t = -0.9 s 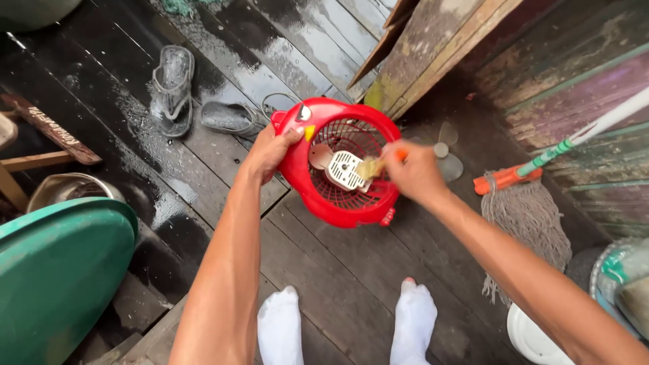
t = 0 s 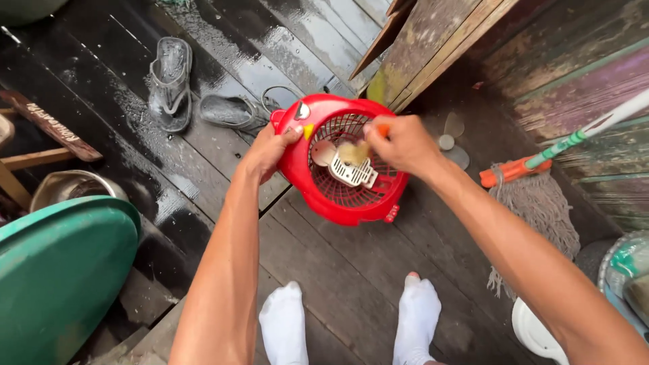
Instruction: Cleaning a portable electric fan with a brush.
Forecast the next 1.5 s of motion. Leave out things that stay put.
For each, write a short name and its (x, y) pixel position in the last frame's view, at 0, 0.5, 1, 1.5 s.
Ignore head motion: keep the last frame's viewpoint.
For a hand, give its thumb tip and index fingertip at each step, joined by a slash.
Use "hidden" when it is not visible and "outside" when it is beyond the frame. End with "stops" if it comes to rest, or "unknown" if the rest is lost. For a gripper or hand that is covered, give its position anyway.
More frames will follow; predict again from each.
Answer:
small brush with orange handle: (365, 145) (377, 136) (378, 155) hidden
left hand: (300, 130)/(301, 123) (306, 122)/(304, 116) (296, 109)/(253, 105) (429, 152)/(446, 135)
right hand: (372, 125)/(378, 128) (372, 137)/(376, 136) (392, 158)/(389, 144) (442, 155)/(448, 152)

